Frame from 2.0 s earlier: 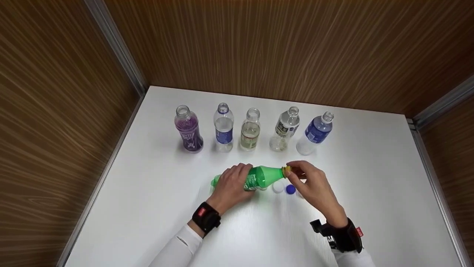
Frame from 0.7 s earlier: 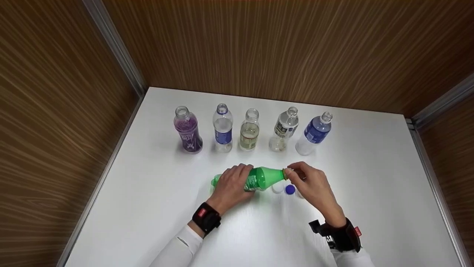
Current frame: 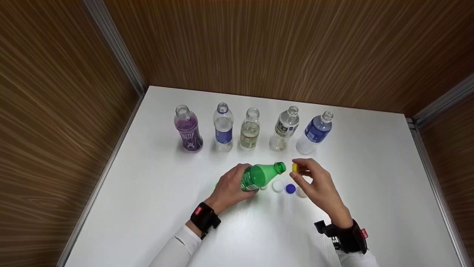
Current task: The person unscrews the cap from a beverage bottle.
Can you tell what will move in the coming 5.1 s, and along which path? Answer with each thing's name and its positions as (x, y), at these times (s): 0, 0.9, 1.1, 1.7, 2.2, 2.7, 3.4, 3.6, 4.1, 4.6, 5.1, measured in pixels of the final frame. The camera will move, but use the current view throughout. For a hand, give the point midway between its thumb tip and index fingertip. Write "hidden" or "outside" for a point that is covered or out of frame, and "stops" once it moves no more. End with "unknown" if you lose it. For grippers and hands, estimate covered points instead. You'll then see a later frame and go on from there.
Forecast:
green plastic soda bottle: (250, 178) (246, 175) (246, 174) (244, 173) (245, 172) (248, 172) (262, 177) (263, 178) (265, 176) (289, 168) (338, 161)
yellow bottle cap: (295, 168) (330, 180) (334, 185) (333, 191) stops
left hand: (258, 177) (256, 172) (256, 171) (255, 170) (255, 170) (258, 170) (269, 175) (270, 176) (271, 175) (263, 170) (237, 162)
right hand: (296, 167) (331, 179) (336, 184) (334, 190) (335, 188) (330, 174) (295, 168) (288, 167) (284, 165) (319, 156) (369, 151)

